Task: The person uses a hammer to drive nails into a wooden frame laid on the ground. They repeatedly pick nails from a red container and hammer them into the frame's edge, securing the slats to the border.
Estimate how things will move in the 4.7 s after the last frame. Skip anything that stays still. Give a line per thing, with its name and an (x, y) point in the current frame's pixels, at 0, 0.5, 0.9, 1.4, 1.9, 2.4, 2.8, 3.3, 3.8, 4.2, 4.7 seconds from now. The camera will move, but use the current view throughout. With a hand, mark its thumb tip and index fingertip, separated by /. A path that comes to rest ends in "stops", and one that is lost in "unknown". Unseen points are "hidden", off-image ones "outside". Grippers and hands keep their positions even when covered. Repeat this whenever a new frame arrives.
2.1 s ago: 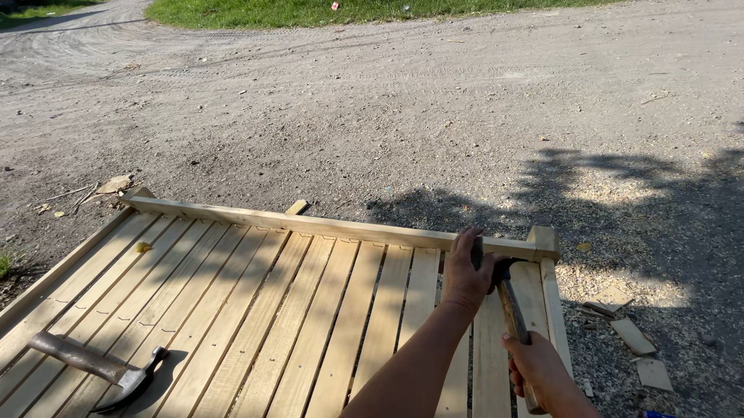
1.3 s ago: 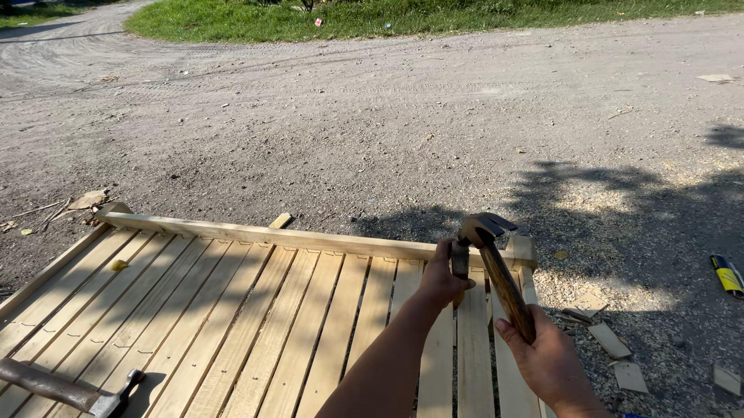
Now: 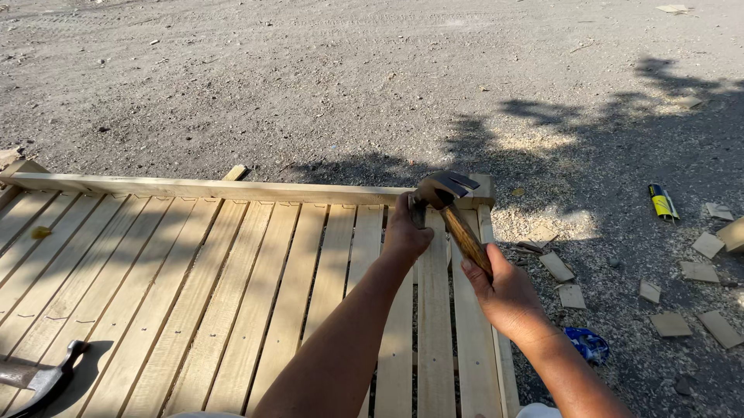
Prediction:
claw hammer with dark yellow-brown handle: (463, 232) (463, 233) (466, 235) (467, 241) (465, 244) (501, 232) (501, 206) (476, 213) (471, 218) (456, 238) (465, 238)
tapered wooden block: (417, 214) (421, 217) (421, 219) (423, 222) (423, 223) (424, 222) (425, 225) (430, 228) stops
left hand: (428, 230)/(414, 197) (432, 235)/(416, 200) (432, 237)/(417, 202) (432, 240)/(417, 205) (433, 240)/(419, 204) (431, 238)/(418, 212) (431, 243)/(417, 212) (435, 246)/(421, 212) (439, 250)/(421, 216) stops
right hand: (461, 264)/(475, 272) (463, 256)/(477, 269) (468, 265)/(482, 277) (469, 268)/(483, 281) (465, 266)/(477, 286) (499, 258)/(498, 272) (492, 229)/(492, 240) (474, 237)/(477, 248) (467, 238)/(470, 248) (456, 252)/(463, 267) (464, 254)/(474, 268)

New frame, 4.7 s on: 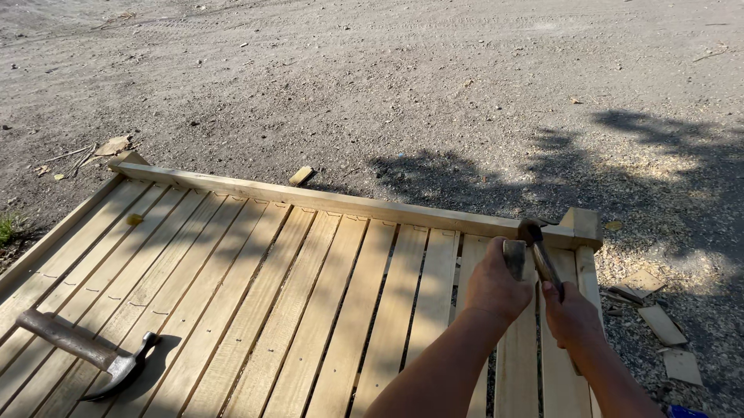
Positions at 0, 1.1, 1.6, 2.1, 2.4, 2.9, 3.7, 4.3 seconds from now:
claw hammer with dark yellow-brown handle: (546, 267) (542, 289) (537, 289) (512, 249) (524, 248) (514, 248) (545, 257) (545, 252)
tapered wooden block: (514, 258) (469, 220) (451, 232) (456, 223) (463, 223) (465, 229) (462, 235) (459, 234)
left hand: (527, 284)/(508, 244) (482, 236)/(467, 205) (464, 250)/(449, 219) (466, 241)/(453, 208) (469, 244)/(457, 210) (471, 247)/(460, 215) (471, 255)/(461, 224) (468, 256)/(457, 228)
right hand: (545, 285)/(554, 302) (537, 302)/(551, 320) (534, 304)/(539, 328) (520, 278)/(524, 295) (530, 274)/(524, 286) (522, 278)/(525, 296) (549, 280)/(549, 300) (550, 279)/(537, 296)

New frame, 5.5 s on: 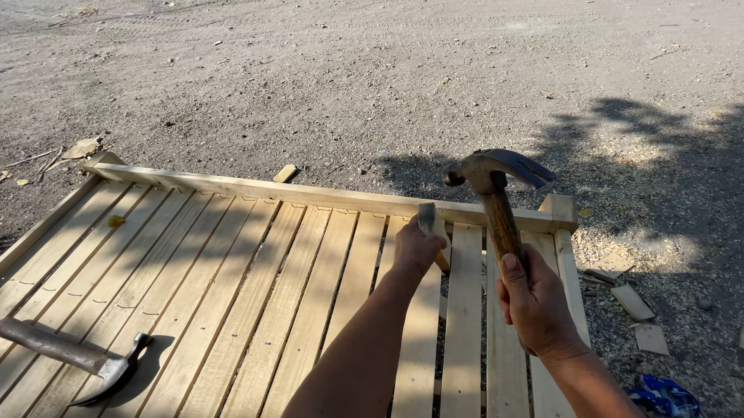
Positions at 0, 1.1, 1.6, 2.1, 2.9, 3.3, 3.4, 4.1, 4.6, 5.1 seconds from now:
claw hammer with dark yellow-brown handle: (503, 229) (486, 245) (494, 300) (501, 294) (520, 225) (500, 241) (517, 222) (501, 248) (499, 252) (506, 286)
tapered wooden block: (432, 230) (430, 234) (434, 235) (433, 232) (436, 234) (435, 230) (435, 231) (438, 227) (441, 227) (485, 211)
left hand: (443, 244)/(434, 224) (434, 246)/(426, 229) (439, 247)/(432, 229) (438, 243)/(428, 224) (445, 247)/(435, 228) (446, 246)/(436, 226) (446, 247)/(436, 227) (453, 247)/(440, 223) (453, 248)/(437, 222) (491, 226)/(480, 206)
right hand: (507, 257)/(501, 273) (495, 270)/(494, 288) (498, 321)/(509, 333) (506, 315)/(515, 326) (514, 253)/(517, 265) (501, 259)/(508, 275) (510, 254)/(515, 264) (502, 262)/(512, 280) (497, 268)/(508, 286) (497, 289)/(509, 304)

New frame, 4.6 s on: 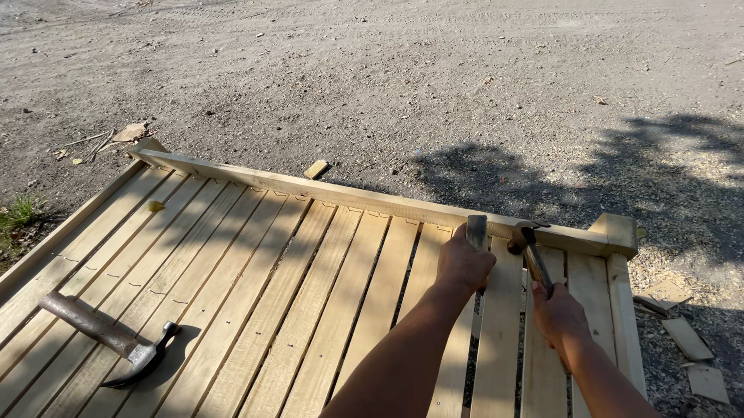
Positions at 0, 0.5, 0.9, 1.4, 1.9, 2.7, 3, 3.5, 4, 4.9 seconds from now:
claw hammer with dark yellow-brown handle: (537, 266) (541, 302) (535, 292) (523, 292) (482, 237) (489, 233) (515, 218) (516, 219) (536, 218) (530, 229)
tapered wooden block: (477, 235) (528, 223) (436, 212) (438, 210) (438, 207) (447, 214) (456, 211) (456, 212) (460, 213) (463, 214)
left hand: (488, 258)/(472, 229) (534, 239)/(522, 217) (452, 217)/(438, 198) (445, 222)/(438, 207) (447, 219)/(442, 207) (455, 228)/(448, 217) (464, 231)/(455, 218) (463, 233)/(455, 220) (466, 233)/(456, 220) (469, 237)/(456, 225)
right hand: (533, 283)/(544, 303) (532, 305)/(543, 322) (530, 309)/(542, 328) (524, 303)/(527, 327) (493, 261)/(490, 268) (498, 254)/(495, 265) (521, 245)/(511, 258) (523, 245)/(514, 257) (545, 244)/(531, 252) (541, 257)/(534, 273)

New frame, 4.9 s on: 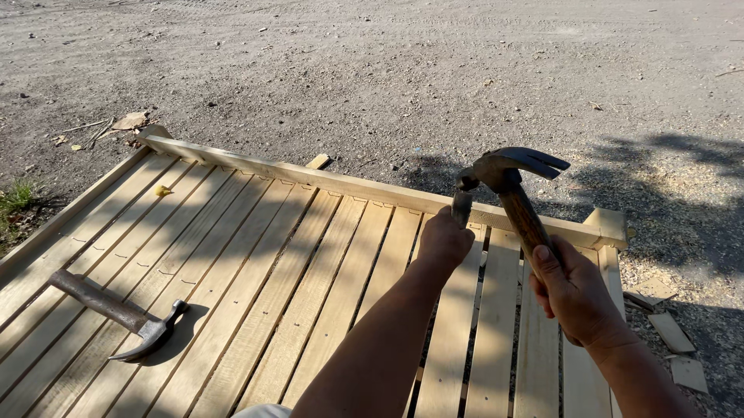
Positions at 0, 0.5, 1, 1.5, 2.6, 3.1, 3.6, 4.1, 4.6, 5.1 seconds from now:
claw hammer with dark yellow-brown handle: (525, 223) (511, 231) (517, 235) (525, 227) (502, 255) (501, 253) (502, 254) (500, 251) (523, 257) (419, 244)
tapered wooden block: (462, 209) (460, 211) (456, 206) (453, 208) (455, 210) (456, 209) (458, 210) (459, 213) (499, 225) (355, 280)
left hand: (466, 231)/(454, 220) (465, 231)/(458, 222) (462, 226)/(455, 221) (461, 232)/(453, 228) (474, 234)/(459, 229) (473, 232)/(458, 230) (480, 232)/(460, 232) (480, 231)/(460, 229) (512, 239)/(499, 231) (335, 259)/(332, 260)
right hand: (536, 249)/(528, 265) (521, 251)/(521, 272) (526, 256)/(520, 274) (520, 250)/(518, 261) (501, 269)/(511, 286) (499, 263)/(510, 279) (502, 267)/(512, 283) (499, 264)/(507, 284) (511, 261)/(509, 283) (413, 257)/(419, 277)

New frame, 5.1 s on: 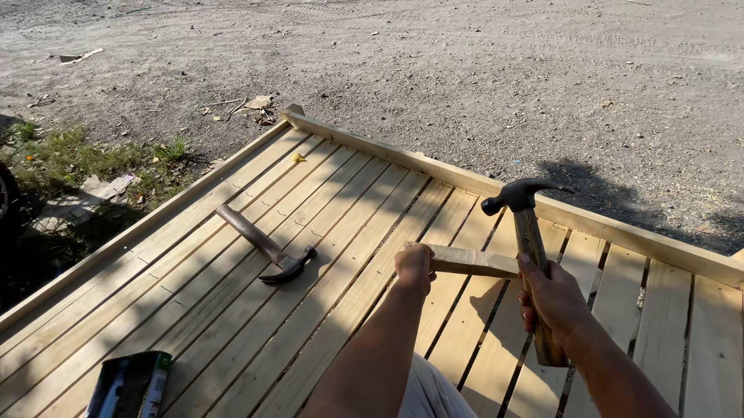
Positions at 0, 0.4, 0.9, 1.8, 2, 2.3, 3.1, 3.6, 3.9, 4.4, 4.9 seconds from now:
claw hammer with dark yellow-brown handle: (530, 244) (395, 249) (215, 312) (133, 378) (159, 366) (170, 363) (167, 368) (204, 338) (203, 338) (354, 277) (557, 273)
tapered wooden block: (467, 262) (479, 276) stops
left hand: (429, 246)/(424, 248) (352, 255)/(338, 253) (204, 303)/(193, 302) outside outside/(124, 410) (146, 416)/(131, 402) outside/(109, 412) outside/(94, 394) (112, 382)/(113, 365) (320, 238)/(316, 235) (511, 227)/(500, 227)
right hand: (522, 255)/(523, 277) (385, 269)/(399, 279) (204, 339)/(232, 336) (120, 413)/(152, 406) (150, 401)/(175, 399) (161, 393)/(184, 392) (164, 404)/(187, 392) (197, 371)/(219, 369) (196, 371)/(219, 368) (346, 301)/(360, 307) (541, 290)/(550, 303)

